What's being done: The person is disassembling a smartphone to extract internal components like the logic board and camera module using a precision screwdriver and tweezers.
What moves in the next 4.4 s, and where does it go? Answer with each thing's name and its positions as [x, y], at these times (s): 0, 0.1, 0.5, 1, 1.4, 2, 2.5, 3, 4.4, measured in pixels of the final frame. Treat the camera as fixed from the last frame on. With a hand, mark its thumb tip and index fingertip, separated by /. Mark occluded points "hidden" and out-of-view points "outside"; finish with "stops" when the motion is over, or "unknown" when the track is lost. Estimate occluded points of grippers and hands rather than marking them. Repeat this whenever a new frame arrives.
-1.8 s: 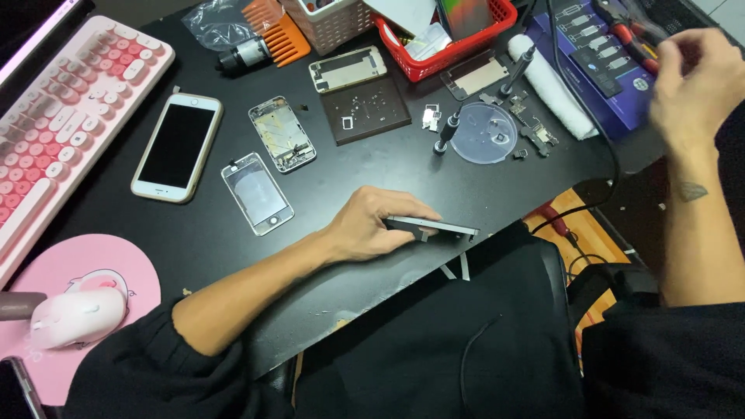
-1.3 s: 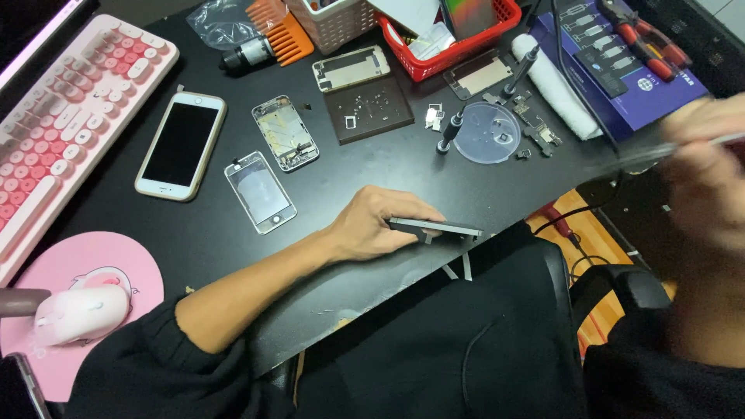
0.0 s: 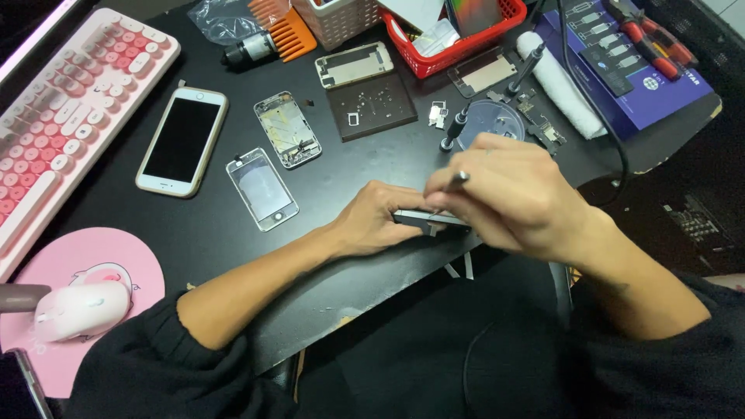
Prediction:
metal tweezers: [451, 190] [444, 181] [444, 179] [458, 177] [453, 173] [715, 28] [646, 62] [636, 66] [641, 69]
left hand: [434, 233]/[449, 211] [432, 228]/[441, 220] [432, 225]/[444, 215] [434, 226]/[445, 217] [434, 226]/[443, 215] [437, 220]/[444, 213] [437, 219]/[441, 214] [437, 217]/[441, 212] [428, 221]/[436, 212]
right hand: [434, 195]/[433, 199] [427, 183]/[431, 188] [429, 178]/[429, 188] [447, 176]/[445, 188] [436, 170]/[424, 179] [740, 25]/[713, 26] [656, 65]/[656, 66] [640, 72]/[642, 70] [454, 202]/[453, 209]

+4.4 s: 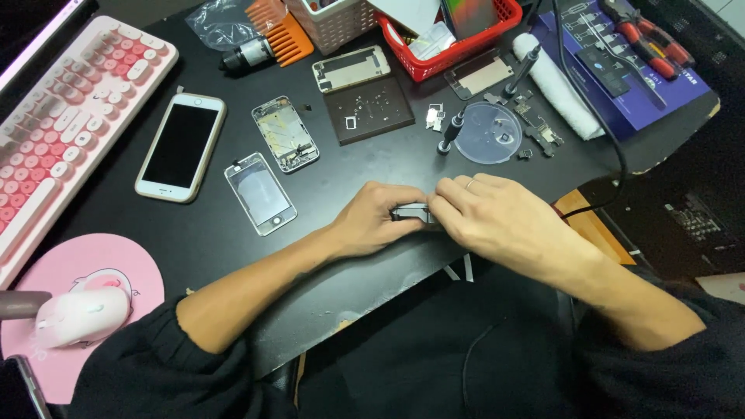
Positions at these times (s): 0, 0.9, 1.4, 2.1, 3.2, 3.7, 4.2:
small metal SIM tray: hidden hidden [452, 181] [447, 90] [436, 92] stops
left hand: [427, 223]/[435, 214] [425, 222]/[438, 212] [424, 223]/[439, 211] [434, 224]/[440, 214] [429, 211]/[429, 194] [427, 207]/[421, 191] [422, 210]/[428, 174]
right hand: [453, 204]/[451, 211] [453, 208]/[456, 209] [460, 178]/[461, 174] [455, 80]/[457, 87] [630, 294]/[628, 289] unknown

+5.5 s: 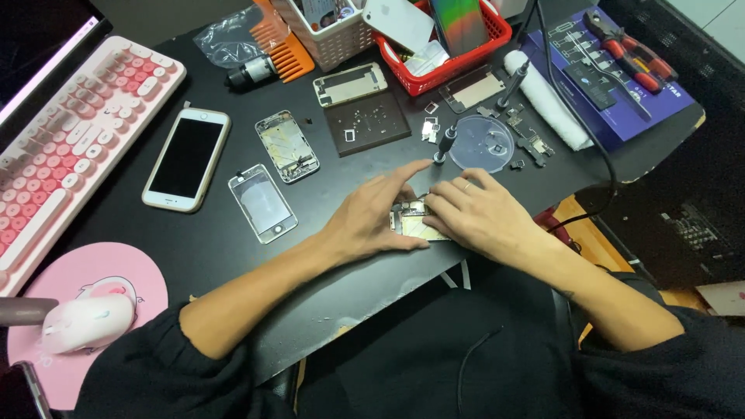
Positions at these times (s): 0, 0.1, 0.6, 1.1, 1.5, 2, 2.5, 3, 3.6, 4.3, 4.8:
left hand: [428, 255]/[425, 161] [430, 253]/[425, 160] [429, 251]/[424, 159] [429, 249]/[423, 161] [429, 250]/[423, 159] [429, 250]/[420, 161] [428, 249]/[420, 162] [428, 248]/[419, 163] [430, 248]/[425, 170] [431, 219]/[428, 203] [430, 218]/[431, 203]
right hand: [426, 214]/[430, 201] [427, 215]/[428, 198] [432, 216]/[436, 196] [430, 210]/[443, 196] [432, 211]/[445, 196] [431, 211]/[436, 193] [431, 205]/[434, 189] [432, 208]/[434, 194] [448, 185]/[434, 202] [449, 251]/[450, 186] [454, 241]/[457, 198]

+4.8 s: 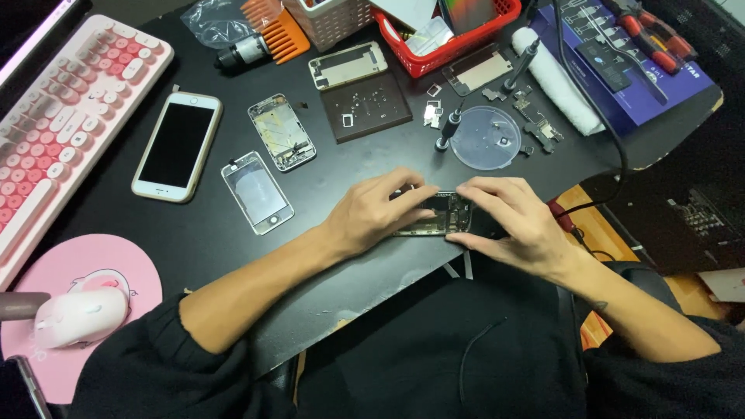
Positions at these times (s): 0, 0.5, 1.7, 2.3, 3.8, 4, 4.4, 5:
left hand: [431, 209]/[432, 194] [430, 206]/[429, 192] [429, 207]/[426, 192] [429, 205]/[425, 193] [425, 209]/[427, 176] [427, 207]/[432, 176] [428, 206]/[430, 179] [427, 200]/[435, 189]
right hand: [456, 233]/[460, 188] [453, 227]/[452, 203] [453, 224]/[450, 212] [451, 227]/[442, 214] [451, 223]/[457, 209] [452, 223]/[456, 211] [455, 222]/[451, 217] [451, 245]/[447, 220]

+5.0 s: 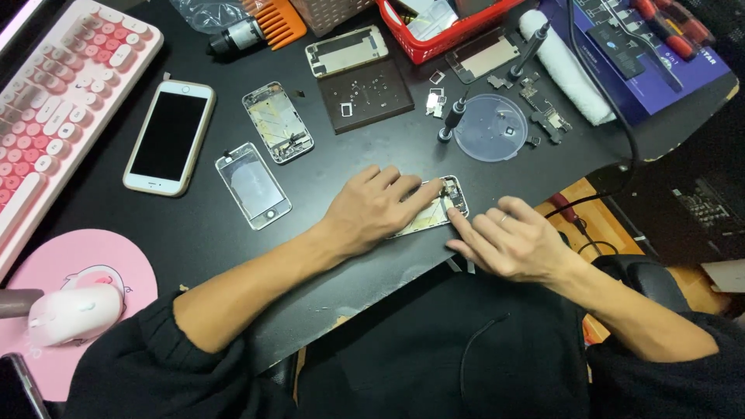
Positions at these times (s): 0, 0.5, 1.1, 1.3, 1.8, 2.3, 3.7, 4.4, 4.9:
left hand: [429, 192]/[437, 181] [428, 194]/[438, 188] [423, 201]/[428, 208] [422, 202]/[420, 206] [430, 205]/[432, 201] [417, 217]/[410, 194] [418, 200]/[412, 191] [442, 221]/[410, 199] [421, 210]/[410, 205]
right hand: [453, 239]/[450, 213] [457, 238]/[453, 217] [459, 238]/[452, 224] [461, 237]/[457, 226] [460, 234]/[458, 226] [459, 234]/[453, 226] stops

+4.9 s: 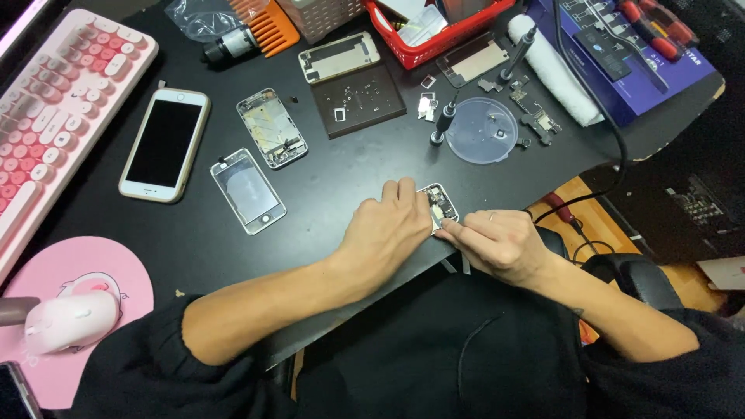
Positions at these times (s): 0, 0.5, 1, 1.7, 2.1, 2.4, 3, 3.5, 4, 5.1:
opened smartphone chassis with logic board: [418, 216] [418, 220] [417, 222] [415, 223] [415, 224] [414, 224] [414, 225] [414, 224] [415, 226] [435, 214]
left hand: [414, 212]/[404, 207] [393, 210]/[394, 211] [394, 214]/[395, 212] [406, 211]/[396, 203] [401, 209]/[393, 208] [404, 207]/[396, 208] [414, 219]/[402, 204] [400, 216]/[394, 213] [395, 212]/[395, 211] [442, 219]/[429, 204]
right hand: [449, 232]/[444, 225] [449, 230]/[442, 223] [448, 231]/[441, 224] [447, 233]/[441, 225] [447, 234]/[441, 225] [447, 233]/[442, 227] [447, 233]/[440, 224] [448, 232]/[438, 222] [449, 233]/[439, 224] [471, 202]/[466, 188]

